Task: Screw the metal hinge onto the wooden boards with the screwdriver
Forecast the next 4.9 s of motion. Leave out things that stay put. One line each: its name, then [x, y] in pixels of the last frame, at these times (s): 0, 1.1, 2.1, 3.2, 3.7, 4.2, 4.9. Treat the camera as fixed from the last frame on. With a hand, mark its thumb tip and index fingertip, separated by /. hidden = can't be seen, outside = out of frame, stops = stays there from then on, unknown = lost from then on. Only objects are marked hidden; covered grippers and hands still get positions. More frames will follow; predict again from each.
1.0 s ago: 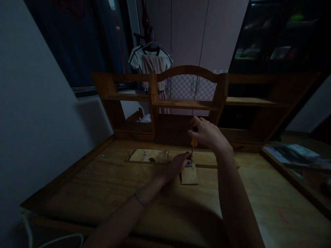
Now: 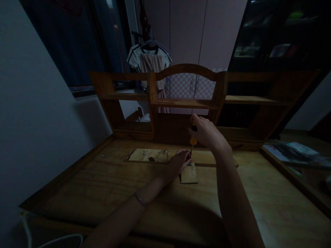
yellow and black screwdriver: [193, 139] [192, 126] [213, 134] [185, 140] [185, 142] stops
left hand: [191, 161]/[190, 158] [177, 149]/[178, 145] [185, 168]/[185, 163] [185, 165]/[182, 163] stops
right hand: [191, 129]/[191, 123] [196, 113]/[197, 102] [218, 116]/[232, 107] [181, 133]/[183, 124] [180, 134]/[183, 125] [180, 134]/[184, 126] [185, 136]/[183, 128]

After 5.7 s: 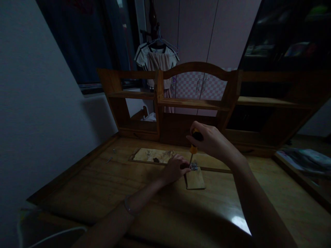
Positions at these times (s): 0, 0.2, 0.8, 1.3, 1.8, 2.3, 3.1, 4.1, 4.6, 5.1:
yellow and black screwdriver: [194, 148] [193, 147] [194, 149] [195, 149] [195, 148] [195, 148] [218, 133] [205, 143] [225, 132] [230, 133]
small metal hinge: [193, 167] [194, 166] [194, 167] [195, 168] [195, 167] [194, 167] [192, 167] [189, 169] [187, 172] [187, 172]
left hand: [191, 171]/[188, 167] [190, 171]/[188, 167] [192, 171]/[189, 167] [193, 172]/[190, 168] [193, 171]/[190, 168] [193, 171]/[190, 168] [196, 172]/[194, 163] [194, 172]/[192, 169] [169, 150]/[170, 151] unknown
right hand: [190, 138]/[192, 133] [193, 141]/[190, 132] [187, 139]/[191, 133] [190, 138]/[191, 131] [192, 138]/[189, 126] [193, 139]/[189, 125] [222, 120]/[223, 110] [205, 131]/[205, 126] [233, 118]/[235, 109] [237, 118]/[239, 109]

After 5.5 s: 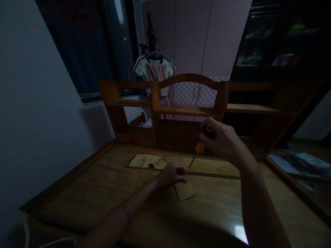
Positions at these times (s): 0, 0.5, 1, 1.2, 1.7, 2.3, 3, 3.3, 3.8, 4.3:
yellow and black screwdriver: [201, 147] [189, 152] [189, 153] [189, 153] [188, 153] [187, 154] [187, 155] [188, 153] [195, 137] [206, 124]
left hand: [189, 182]/[188, 174] [188, 179]/[185, 176] [188, 179]/[186, 176] [188, 178]/[186, 175] [188, 179]/[185, 175] [188, 180]/[186, 176] [189, 180]/[185, 176] [189, 179]/[185, 177] [170, 160]/[170, 160] [116, 156]/[117, 157]
right hand: [202, 134]/[203, 129] [188, 141]/[188, 137] [186, 143]/[187, 139] [186, 143]/[187, 139] [188, 146]/[186, 140] [184, 145]/[185, 139] [186, 146]/[184, 138] [187, 146]/[183, 136] [201, 123]/[207, 111] [219, 124]/[221, 126]

